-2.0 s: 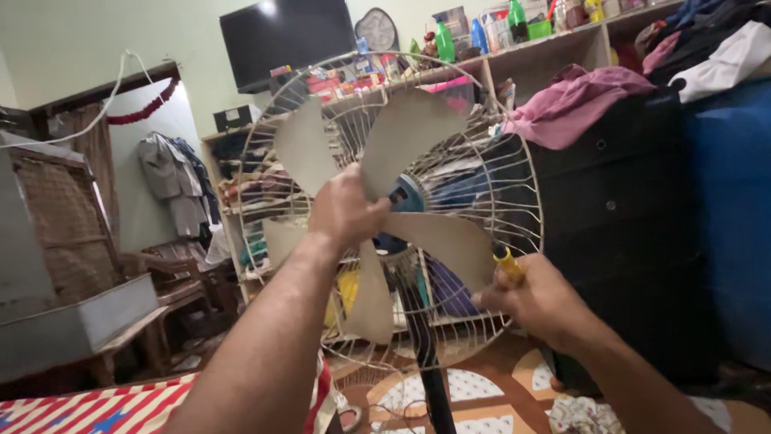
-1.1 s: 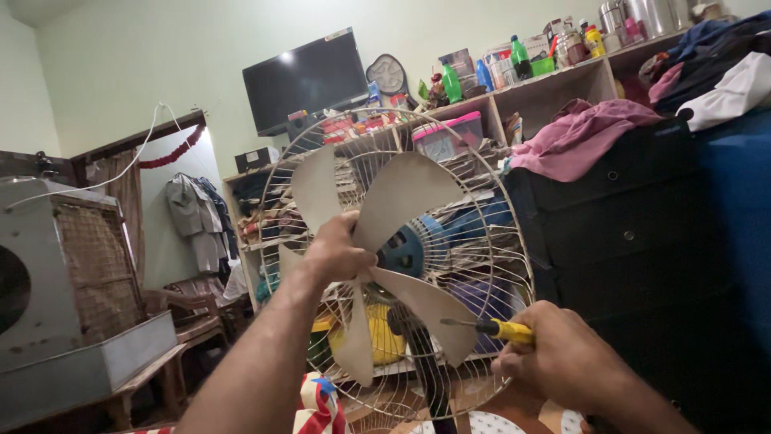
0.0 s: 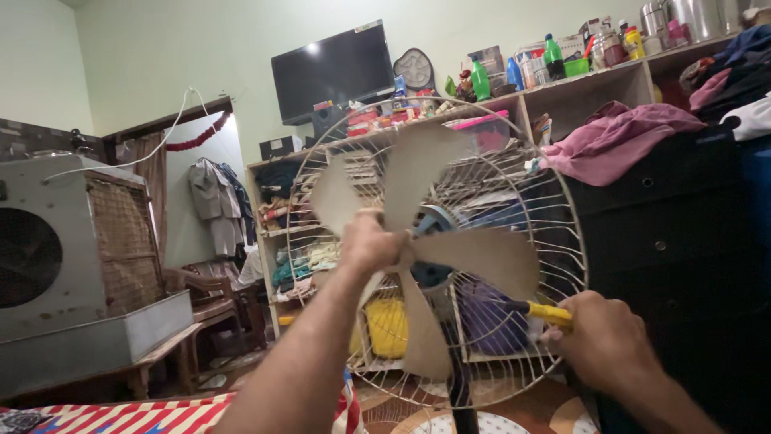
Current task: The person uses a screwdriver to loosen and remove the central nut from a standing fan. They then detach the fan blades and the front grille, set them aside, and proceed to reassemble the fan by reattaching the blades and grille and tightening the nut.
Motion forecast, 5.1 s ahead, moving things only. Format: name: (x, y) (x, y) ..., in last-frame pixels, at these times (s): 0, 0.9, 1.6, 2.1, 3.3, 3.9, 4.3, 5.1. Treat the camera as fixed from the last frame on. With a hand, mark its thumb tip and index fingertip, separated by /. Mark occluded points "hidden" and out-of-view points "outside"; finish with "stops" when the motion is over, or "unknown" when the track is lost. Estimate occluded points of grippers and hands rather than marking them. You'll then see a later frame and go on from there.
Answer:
pedestal fan with wire grille: (424, 250) (456, 239) (451, 251) (453, 268) hidden hidden (465, 266) (444, 268)
yellow-handled screwdriver: (536, 310) (601, 299) (577, 214) (449, 153) hidden hidden hidden (438, 171)
left hand: (404, 235)/(396, 230) (351, 255)/(329, 259) (370, 167)/(334, 124) (348, 158)/(349, 160) unknown
right hand: (547, 341)/(557, 334) (590, 303)/(599, 309) (544, 213)/(562, 219) (461, 151)/(463, 147) unknown

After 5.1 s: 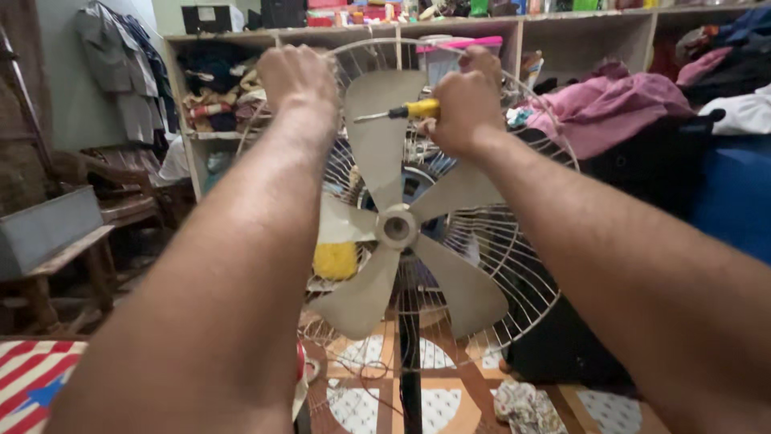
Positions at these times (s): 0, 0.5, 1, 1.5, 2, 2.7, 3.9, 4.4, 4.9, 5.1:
pedestal fan with wire grille: (399, 227) (392, 218) (397, 213) (401, 214) (409, 220) (368, 228) (385, 205) (410, 234) (420, 217) (420, 221)
yellow-handled screwdriver: (410, 110) (405, 120) (415, 125) (420, 137) (422, 139) (370, 148) (460, 30) (524, 199) (511, 218) (519, 205)
blue motor cover: hidden hidden hidden hidden hidden hidden (463, 171) (483, 245) (472, 253) (475, 264)
left hand: (320, 82)/(310, 85) (323, 96)/(313, 98) (331, 101)/(334, 108) (350, 105)/(333, 80) (402, 123)/(373, 112) (339, 152)/(321, 121) (356, 125)/(342, 139) (380, 120)/(376, 122) (402, 110)/(399, 112) (416, 103)/(409, 101)
right hand: (419, 125)/(433, 108) (418, 128)/(429, 118) (421, 133)/(428, 123) (429, 138)/(434, 128) (433, 144)/(436, 132) (385, 164)/(395, 150) (395, 76)/(421, 84) (498, 201)/(513, 212) (506, 219)/(509, 214) (494, 207)/(511, 215)

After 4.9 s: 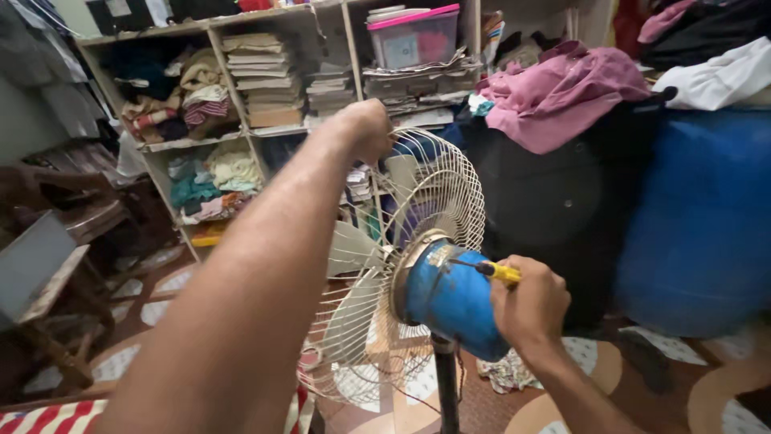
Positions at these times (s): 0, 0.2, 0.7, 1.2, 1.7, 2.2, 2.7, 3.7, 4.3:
pedestal fan with wire grille: (407, 268) (408, 273) (406, 269) (406, 263) (394, 264) (393, 264) (387, 260) (388, 274) (400, 259)
yellow-handled screwdriver: (495, 270) (502, 252) (502, 253) (498, 270) (541, 222) (527, 215) (517, 217) (558, 333) (535, 295)
blue motor cover: (460, 301) (464, 308) (462, 313) (455, 318) (449, 310) (458, 316) (467, 321) (493, 329) (468, 306)
left hand: (376, 149)/(373, 147) (390, 149)/(383, 141) (395, 148)/(392, 152) (396, 142)/(395, 148) (414, 166)/(416, 148) (465, 246)/(460, 232) (456, 236)/(459, 234) (417, 239)/(409, 247) (393, 162)/(340, 154)
right hand: (491, 272)/(493, 265) (478, 256)/(494, 260) (482, 261)/(498, 271) (467, 264)/(467, 263) (479, 235)/(488, 243) (472, 234)/(475, 242) (467, 232)/(491, 251) (487, 380)/(538, 331) (461, 331)/(540, 320)

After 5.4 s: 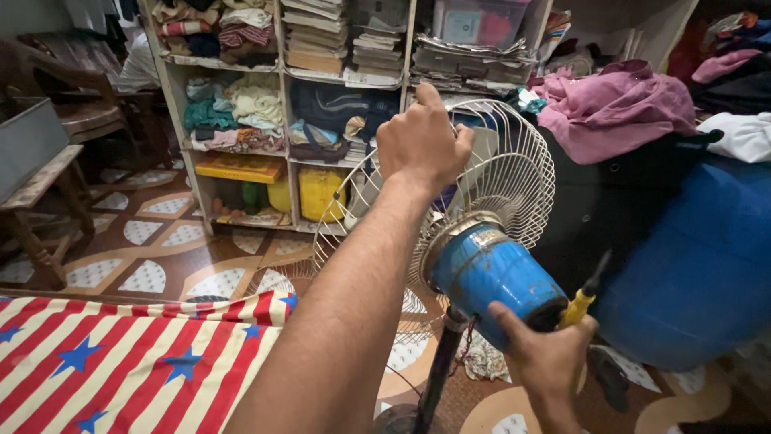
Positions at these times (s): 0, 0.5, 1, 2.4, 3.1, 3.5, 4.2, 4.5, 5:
pedestal fan with wire grille: (448, 227) (450, 225) (447, 228) (444, 226) (447, 226) (445, 222) (446, 217) (447, 221) (482, 239)
yellow-handled screwdriver: (583, 299) (585, 302) (582, 307) (687, 269) (708, 202) (600, 175) (509, 121) (503, 123) (519, 143)
blue motor cover: (504, 283) (503, 282) (497, 283) (490, 289) (490, 289) (490, 289) (492, 285) (491, 283) (474, 313)
left hand: (468, 129)/(426, 108) (463, 131)/(419, 108) (458, 130)/(417, 109) (461, 126)/(421, 103) (461, 128)/(422, 106) (464, 129)/(424, 105) (462, 128)/(428, 107) (454, 138)/(417, 113) (471, 141)/(435, 117)
right hand: (494, 305)/(566, 313) (498, 303)/(573, 307) (496, 306)/(561, 304) (608, 254)/(618, 277) (652, 166)/(644, 212) (552, 167)/(554, 200) (486, 129)/(508, 126) (482, 126)/(507, 118) (501, 163)/(575, 137)

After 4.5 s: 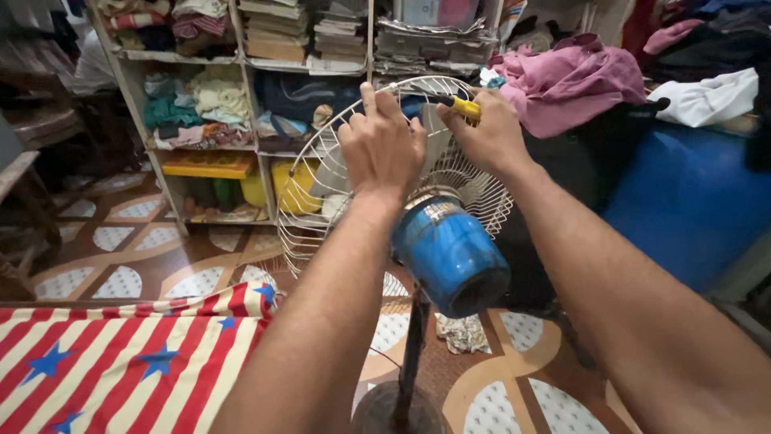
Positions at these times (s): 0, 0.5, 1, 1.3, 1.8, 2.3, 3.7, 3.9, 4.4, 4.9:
pedestal fan with wire grille: (412, 203) (444, 217) (448, 212) (452, 212) (453, 208) (456, 209) (445, 208) stops
yellow-handled screwdriver: (459, 106) (472, 124) (477, 109) (481, 89) (484, 204) (482, 205) (482, 275) (470, 275) (477, 255) (487, 263)
blue motor cover: (452, 257) (437, 285) (441, 284) (448, 283) (444, 284) (449, 282) (435, 284) (434, 282) (437, 276) (439, 275)
left hand: (413, 122)/(375, 100) (428, 125)/(393, 102) (445, 152)/(378, 131) (435, 147)/(378, 120) (481, 256)/(386, 221) (474, 280)/(373, 252) (451, 263)/(364, 247) (430, 343)/(380, 239) (428, 325)/(394, 235) (414, 323)/(396, 239)
right hand: (438, 110)/(463, 101) (456, 144)/(524, 116) (462, 140)/(520, 110) (463, 119)/(508, 118) (463, 213)/(494, 227) (455, 227)/(495, 238) (454, 282)/(476, 231) (450, 290)/(472, 232) (452, 321)/(479, 226) (451, 311)/(482, 259)

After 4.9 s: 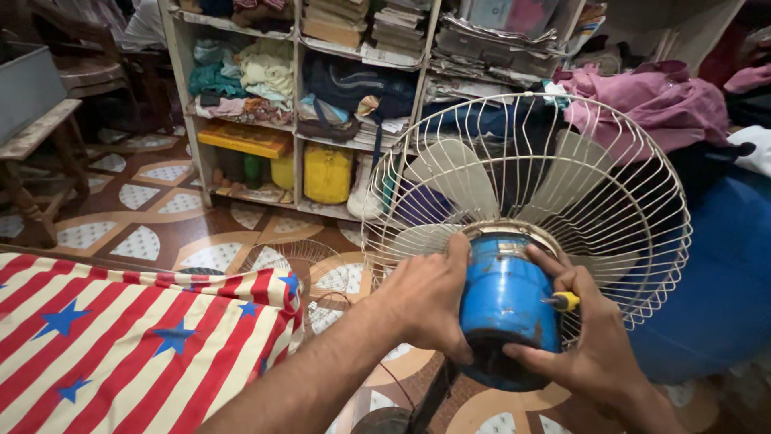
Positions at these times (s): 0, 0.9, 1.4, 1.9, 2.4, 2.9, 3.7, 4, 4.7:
yellow-handled screwdriver: (561, 301) (589, 293) (559, 319) (553, 317) (555, 322) (582, 275) (626, 118) (613, 128) (595, 128)
blue motor cover: (508, 309) (510, 311) (501, 310) (500, 307) (500, 312) (507, 314) (500, 311) (498, 311) (481, 303)
left hand: (467, 356)/(453, 256) (490, 363)/(455, 268) (485, 350)/(442, 271) (476, 350)/(445, 259) (494, 363)/(447, 259) (532, 297)/(429, 267) (524, 306)/(420, 261) (522, 304)/(429, 266) (497, 286)/(466, 284)
right hand: (510, 349)/(555, 295) (525, 359)/(558, 296) (517, 353)/(541, 308) (499, 350)/(538, 302) (500, 357)/(542, 316) (547, 286)/(567, 289) (564, 160)/(627, 115) (554, 168)/(621, 120) (535, 162)/(622, 125)

